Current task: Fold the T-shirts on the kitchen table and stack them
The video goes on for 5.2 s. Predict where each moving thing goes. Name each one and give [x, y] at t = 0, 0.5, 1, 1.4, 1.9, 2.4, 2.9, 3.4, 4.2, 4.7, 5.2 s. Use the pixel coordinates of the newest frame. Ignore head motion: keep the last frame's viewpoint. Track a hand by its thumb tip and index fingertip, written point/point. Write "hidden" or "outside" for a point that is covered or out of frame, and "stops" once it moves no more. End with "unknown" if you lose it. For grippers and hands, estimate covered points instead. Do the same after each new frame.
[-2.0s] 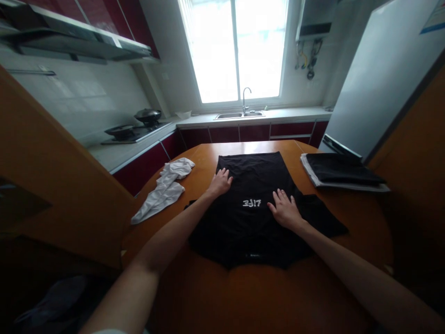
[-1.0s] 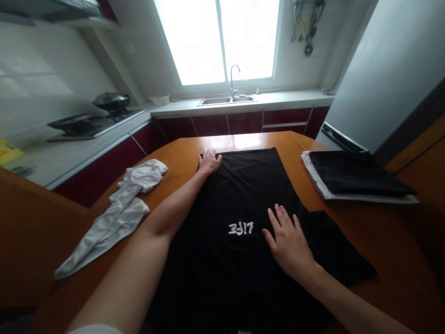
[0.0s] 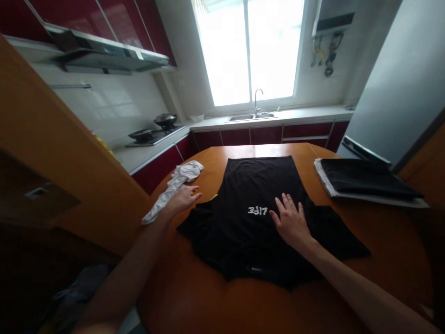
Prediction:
left hand: [202, 194]/[201, 191] [197, 219]/[189, 221] [203, 204]/[205, 196] [216, 194]/[221, 189] [228, 207]/[236, 206] [235, 214]/[239, 201] [232, 207]/[237, 199] [232, 203]/[238, 198] [238, 214]/[240, 202] [232, 203]/[232, 193] [240, 212]/[243, 201]
right hand: [272, 211]/[275, 198] [265, 218]/[266, 206] [263, 218]/[261, 210] [261, 222]/[258, 217] [239, 263]/[231, 247] [242, 259]/[233, 244] [245, 247]/[235, 230] [243, 254]/[236, 245] [244, 255]/[238, 247] [244, 254]/[236, 245] [246, 247]/[240, 240]

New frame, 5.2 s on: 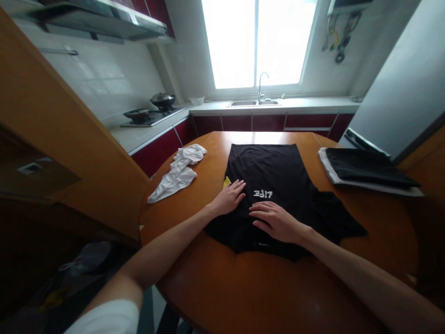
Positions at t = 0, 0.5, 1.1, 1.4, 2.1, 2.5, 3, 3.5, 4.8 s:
left hand: [245, 195]/[247, 185] [238, 188]/[243, 190] [248, 198]/[249, 185] stops
right hand: [253, 225]/[246, 218] [250, 237]/[242, 221] [252, 231]/[246, 223] [271, 200]/[266, 194] [332, 207]/[340, 204] [335, 204]/[337, 202] [322, 188]/[320, 183] [290, 188]/[291, 186] [312, 204]/[306, 188]

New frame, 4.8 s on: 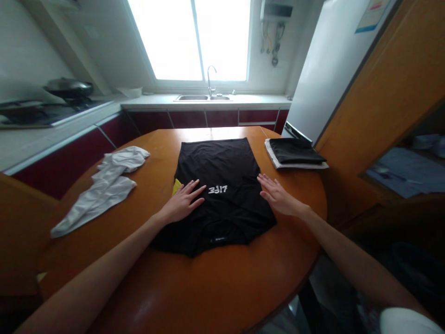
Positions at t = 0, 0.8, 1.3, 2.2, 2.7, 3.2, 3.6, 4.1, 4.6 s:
left hand: [204, 199]/[206, 186] [191, 185]/[195, 179] [198, 192]/[201, 183] [181, 184]/[188, 176] [200, 198]/[200, 184] [195, 191]/[196, 180] [197, 196]/[199, 185] [192, 191]/[197, 190] [193, 192]/[200, 184]
right hand: [260, 191]/[255, 177] [234, 200]/[236, 201] [231, 200]/[234, 205] [250, 173]/[253, 168] [241, 182]/[246, 172] [264, 170]/[262, 163] [250, 174]/[248, 166] [241, 184]/[238, 175] [244, 183]/[239, 178]

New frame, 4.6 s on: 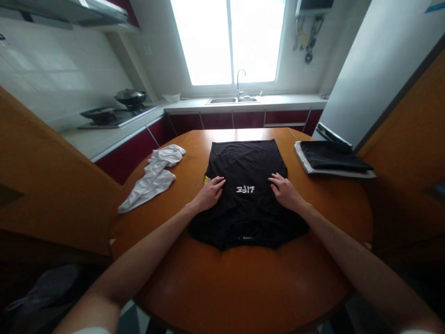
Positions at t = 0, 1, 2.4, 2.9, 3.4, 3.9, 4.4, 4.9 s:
black T-shirt with white and yellow print: [245, 189] [245, 189] [245, 189] [245, 189] [245, 189] [246, 190] [246, 216] [246, 191]
left hand: [223, 188]/[228, 182] [224, 199]/[227, 186] [220, 210]/[224, 196] [216, 207]/[220, 194] [193, 240]/[202, 235] [194, 234]/[199, 236] [178, 274]/[183, 280] [198, 191]/[200, 191]
right hand: [272, 185]/[266, 180] [274, 182]/[274, 174] [279, 210]/[272, 196] [283, 213]/[274, 198] [299, 237]/[291, 231] [303, 231]/[295, 234] [317, 262]/[314, 267] [291, 183]/[289, 184]

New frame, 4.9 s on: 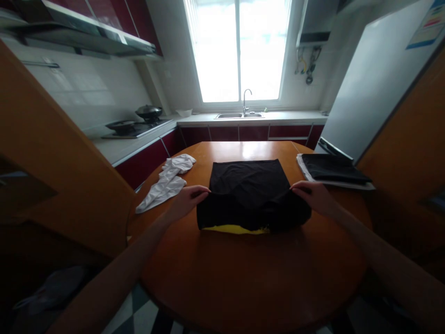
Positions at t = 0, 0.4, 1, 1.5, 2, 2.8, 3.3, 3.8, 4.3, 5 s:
left hand: [209, 193]/[210, 194] [215, 188]/[214, 189] [213, 183]/[212, 179] [208, 217]/[206, 218] [211, 200]/[211, 203] [239, 196]/[237, 186] [237, 197]/[235, 187] [211, 188]/[209, 188] [214, 185]/[212, 185] [239, 202]/[240, 190]
right hand: [292, 189]/[290, 191] [279, 183]/[279, 185] [280, 179]/[280, 179] [291, 208]/[294, 214] [289, 199]/[288, 201] [262, 189]/[266, 181] [272, 187]/[275, 180] [290, 182]/[290, 185] [290, 181]/[289, 182] [261, 194]/[262, 185]

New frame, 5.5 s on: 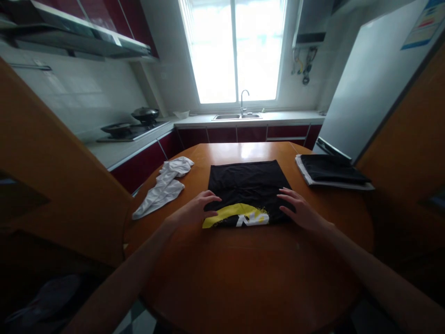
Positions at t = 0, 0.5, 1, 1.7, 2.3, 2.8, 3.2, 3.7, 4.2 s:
black T-shirt with white and yellow print: [247, 193] [249, 194] [252, 216] [250, 210] stops
left hand: [219, 214]/[223, 202] [208, 226]/[212, 226] [189, 229]/[191, 233] [212, 191]/[212, 193] [220, 187]/[223, 183] [243, 204]/[244, 193] [241, 204]/[241, 193] [227, 194]/[224, 184] [244, 213]/[245, 198]
right hand: [281, 207]/[276, 197] [296, 218]/[292, 218] [318, 217]/[314, 217] [280, 182]/[278, 184] [271, 185]/[268, 182] [250, 202]/[250, 190] [260, 194]/[264, 185] [271, 188]/[275, 179] [248, 207]/[248, 195]

